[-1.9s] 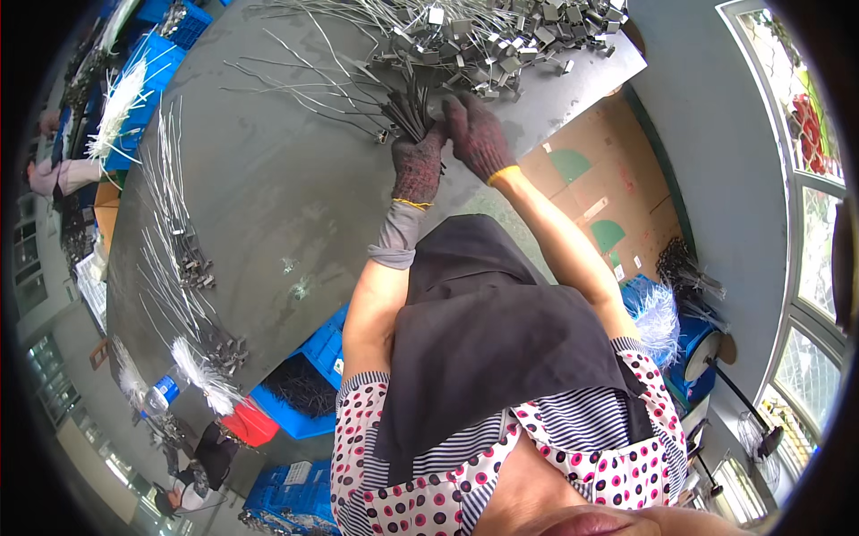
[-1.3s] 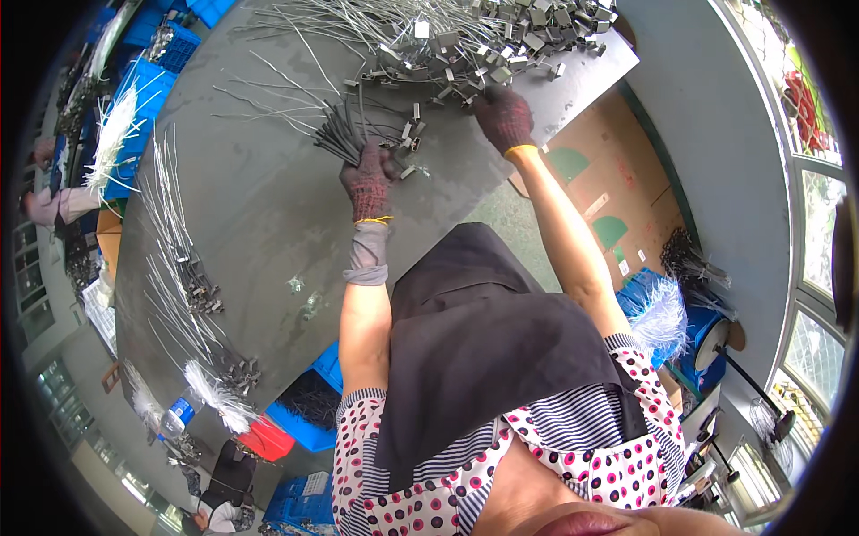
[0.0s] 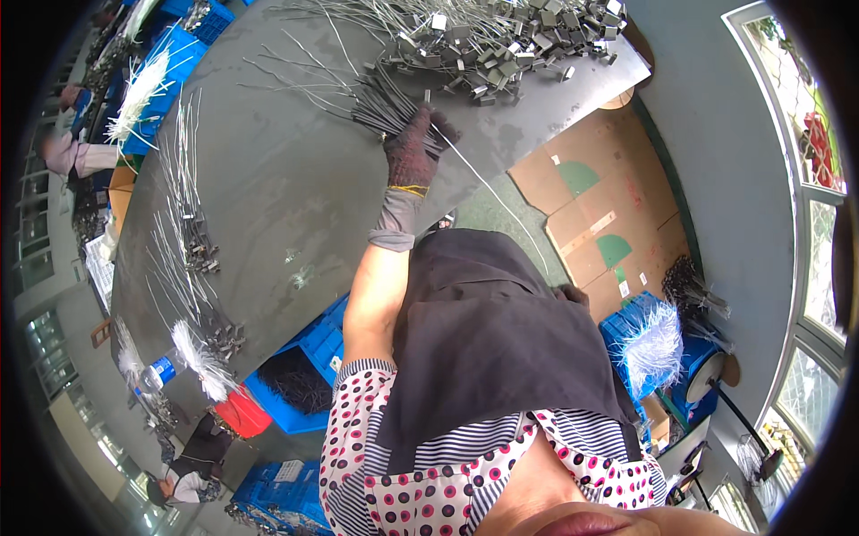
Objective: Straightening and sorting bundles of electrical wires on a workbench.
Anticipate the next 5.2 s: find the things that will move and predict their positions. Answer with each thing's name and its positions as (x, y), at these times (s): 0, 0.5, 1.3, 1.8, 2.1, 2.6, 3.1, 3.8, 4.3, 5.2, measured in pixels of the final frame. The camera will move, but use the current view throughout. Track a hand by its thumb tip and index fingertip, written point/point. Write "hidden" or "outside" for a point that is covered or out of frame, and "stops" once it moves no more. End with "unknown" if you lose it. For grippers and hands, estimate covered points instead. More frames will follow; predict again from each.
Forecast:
bundle of black sleeves: (388, 109) (428, 117) (380, 102) (416, 108) (399, 104) (425, 127) (417, 110) (460, 114) (456, 110) (375, 104)
wire with metal clip: (491, 190) (377, 78) hidden hidden hidden hidden hidden hidden hidden hidden
wire with metal clip: hidden hidden (407, 52) (476, 172) (495, 202) (465, 153) hidden hidden hidden hidden
wire with metal clip: hidden hidden hidden hidden hidden hidden hidden (495, 86) (521, 206) (492, 191)
left hand: (429, 111)/(437, 110) (451, 139)/(454, 128) (408, 114)/(415, 119) (451, 117)/(456, 117) (428, 104)/(436, 103) (451, 130)/(461, 128) (445, 122)/(449, 125) (483, 132)/(487, 136) (490, 124)/(496, 121) (414, 105)/(420, 101)
right hand: (554, 294)/(555, 292) (455, 109)/(466, 104) (465, 95)/(462, 88) (545, 279)/(542, 281) (562, 318)/(562, 318) (534, 225)/(535, 221) (469, 84)/(484, 68) (552, 152)/(554, 143) (563, 317)/(562, 320) (573, 300)/(574, 304)

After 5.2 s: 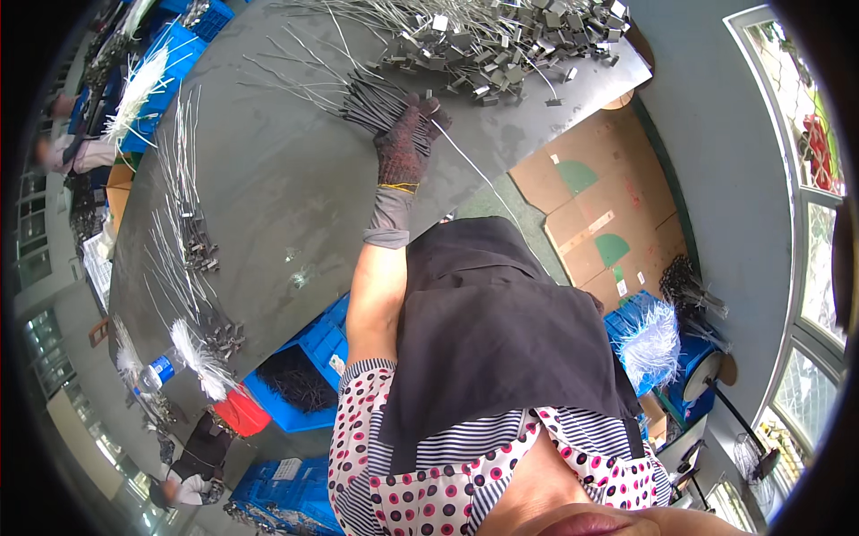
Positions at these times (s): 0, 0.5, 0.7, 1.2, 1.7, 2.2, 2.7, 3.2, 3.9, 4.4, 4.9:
bundle of black sleeves: (376, 105) (385, 104) (383, 107) (350, 110) (424, 125) (395, 114) (509, 113) (462, 96) (407, 99) (421, 96) (376, 98)
wire with metal clip: (491, 190) (491, 192) (454, 153) (466, 183) (382, 80) hidden hidden hidden hidden hidden hidden
wire with metal clip: (517, 54) (517, 54) (517, 54) (517, 54) (517, 54) (519, 39) (561, 144) (546, 211) (456, 115) (372, 59) hidden
left hand: (415, 105)/(421, 102) (416, 108)/(425, 107) (415, 111)/(423, 108) (381, 108)/(394, 108) (446, 143)/(446, 133) (402, 125)/(391, 133) (525, 134)/(527, 135) (500, 109)/(505, 102) (443, 103)/(450, 101) (455, 119)/(452, 111) (392, 107)/(378, 112)
right hand: (571, 298)/(572, 302) (566, 282)/(567, 287) (546, 254)/(550, 260) (555, 267)/(559, 275) (460, 131)/(464, 137) (533, 85)/(547, 73) (584, 236)/(580, 230) (567, 322)/(565, 325) (529, 192)/(528, 202) (455, 87)/(467, 86) (497, 68)/(501, 58)

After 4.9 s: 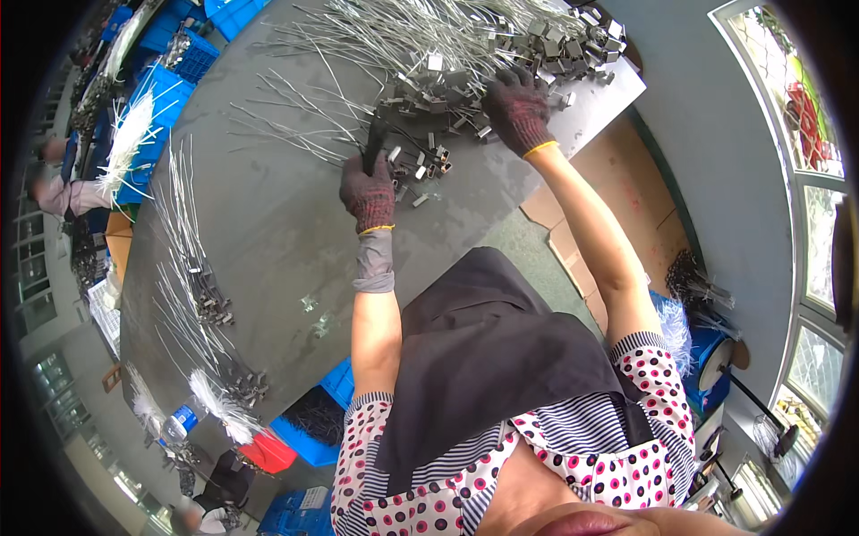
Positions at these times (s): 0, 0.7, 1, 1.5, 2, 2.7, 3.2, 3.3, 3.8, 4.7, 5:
bundle of black sleeves: (373, 145) (478, 156) (434, 140) (462, 170) (407, 164) (390, 153) (472, 144) (460, 145) (400, 145) (390, 165) (383, 164)
wire with metal clip: (443, 47) (521, 222) (523, 234) (432, 133) (358, 121) hidden hidden hidden hidden hidden hidden
wire with metal clip: hidden hidden hidden hidden hidden (432, 84) (524, 213) (526, 231) (510, 232) (440, 192) (425, 181)
left hand: (391, 154)/(377, 159) (509, 165)/(514, 167) (473, 139)/(482, 144) (492, 177)/(497, 175) (442, 186)/(445, 163) (424, 153)/(428, 160) (497, 160)/(504, 157) (489, 155)/(497, 153) (441, 141)/(449, 142) (427, 175)/(442, 168) (424, 176)/(441, 169)
right hand: (494, 102)/(496, 91) (569, 332)/(567, 332) (572, 338)/(573, 341) (533, 219)/(537, 201) (436, 141)/(440, 145) (492, 136)/(498, 117) (567, 324)/(564, 319) (569, 329)/(567, 324) (579, 330)/(579, 323) (514, 256)/(509, 253) (502, 245)/(497, 254)

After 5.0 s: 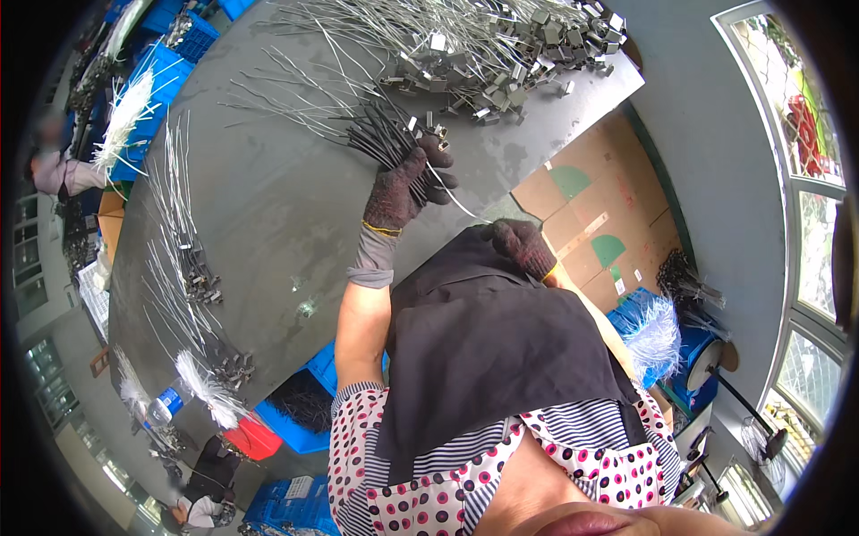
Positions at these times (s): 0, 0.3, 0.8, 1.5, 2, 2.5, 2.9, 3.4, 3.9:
bundle of black sleeves: (381, 138) (381, 141) (417, 131) (373, 144) (453, 129) (460, 132) (429, 132) (390, 150) (387, 142)
wire with metal clip: (421, 158) (411, 137) (363, 90) hidden hidden hidden hidden hidden hidden
wire with metal clip: hidden hidden hidden (454, 33) (493, 93) (521, 217) (513, 222) (487, 219) (411, 148)
left hand: (421, 152)/(438, 146) (422, 140)/(433, 139) (437, 138)/(439, 142) (406, 146)/(411, 146) (481, 143)/(484, 149) (491, 142)/(500, 141) (462, 129)/(470, 132) (433, 149)/(441, 147) (422, 142)/(431, 139)
right hand: (496, 226)/(490, 236) (464, 209)/(466, 230) (438, 124)/(441, 123) (498, 83)/(500, 74) (544, 172)/(537, 165) (562, 320)/(559, 325) (567, 312)/(566, 321) (566, 290)/(568, 302) (482, 220)/(490, 242)

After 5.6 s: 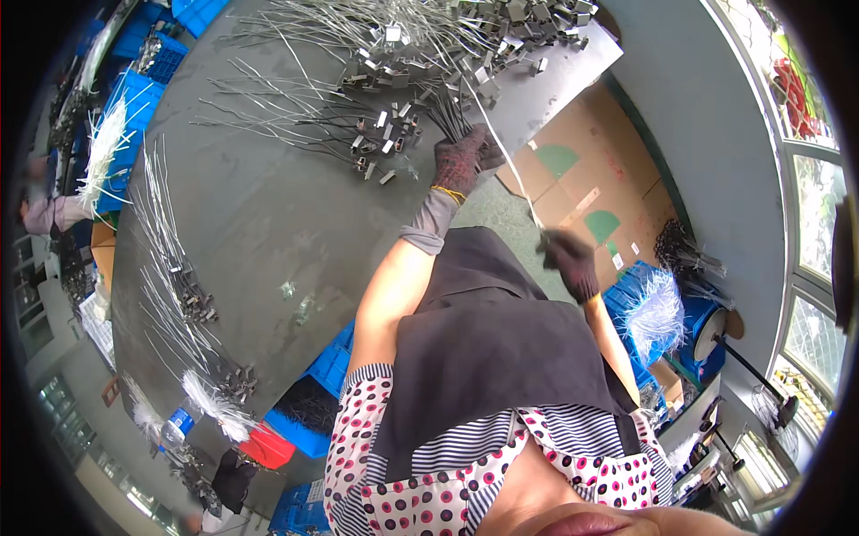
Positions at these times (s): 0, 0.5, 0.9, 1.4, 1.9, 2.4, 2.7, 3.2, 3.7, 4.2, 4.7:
bundle of black sleeves: (450, 117) (394, 113) (410, 132) (433, 126) (363, 133) (412, 137) (438, 127) (404, 128) (418, 128) (380, 135) (428, 160)
wire with metal clip: (494, 137) (511, 205) (469, 165) (375, 85) hidden hidden hidden hidden hidden hidden hidden
wire with metal clip: hidden hidden hidden hidden (413, 38) (421, 40) (466, 94) (457, 68) (497, 201) (504, 222) (404, 143)
left hand: (480, 129)/(490, 133) (434, 105)/(442, 108) (444, 129)/(451, 131) (460, 144)/(465, 135) (387, 134)/(386, 146) (445, 145)/(446, 140) (470, 133)/(477, 132) (439, 124)/(440, 123) (460, 130)/(466, 130) (418, 126)/(425, 127) (470, 169)/(476, 166)
right hand: (550, 241)/(543, 233) (564, 304)/(567, 312) (555, 255)/(556, 268) (454, 106)/(459, 106) (457, 75)/(460, 62) (463, 80)/(467, 71) (521, 175)/(516, 163) (500, 108)/(498, 101) (555, 301)/(553, 301) (567, 305)/(567, 309) (505, 171)/(506, 165)

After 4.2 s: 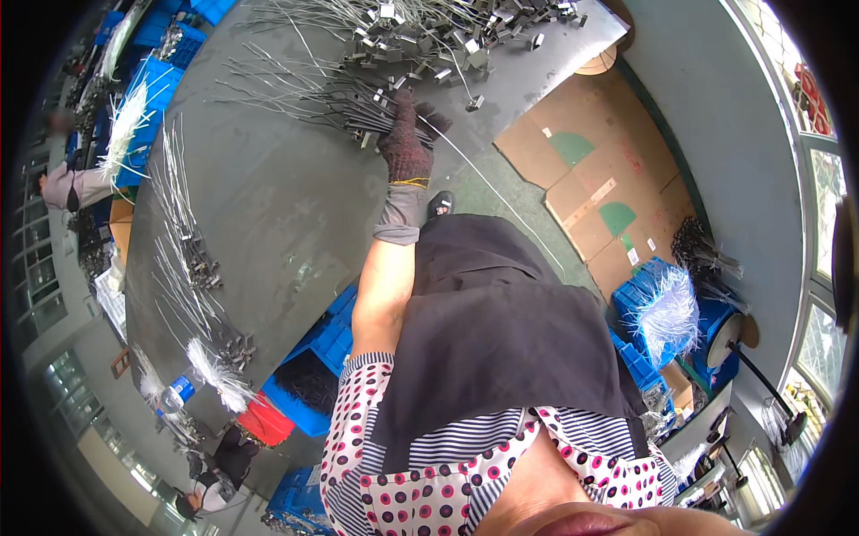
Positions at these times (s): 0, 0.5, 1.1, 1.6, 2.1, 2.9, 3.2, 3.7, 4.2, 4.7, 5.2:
bundle of black sleeves: (369, 109) (417, 132) (370, 126) (427, 108) (429, 94) (344, 114) (359, 115) (358, 113) (375, 110) (362, 124) (436, 112)
wire with metal clip: (494, 192) (394, 116) hidden hidden hidden hidden hidden hidden hidden hidden hidden
wire with metal clip: (448, 51) (448, 51) (399, 35) (465, 67) (514, 174) (472, 178) (422, 137) (320, 74) (330, 73) hidden hidden
wire with metal clip: hidden hidden hidden hidden hidden hidden hidden hidden hidden (409, 60) (487, 172)
left hand: (404, 98)/(413, 100) (458, 138)/(466, 137) (392, 125)/(398, 137) (453, 122)/(459, 116) (468, 99)/(477, 96) (374, 109)/(386, 105) (387, 111)/(400, 108) (387, 105)/(393, 102) (406, 110)/(412, 107) (387, 120)/(382, 127) (467, 125)/(473, 128)
right hand: (569, 288)/(570, 292) (493, 140)/(498, 137) (433, 83)/(455, 71) (518, 148)/(514, 143) (566, 298)/(563, 291) (559, 270)/(560, 263) (520, 208)/(516, 207) (449, 128)/(450, 142) (434, 72)/(445, 83) (462, 88)/(461, 96) (559, 267)/(556, 270)

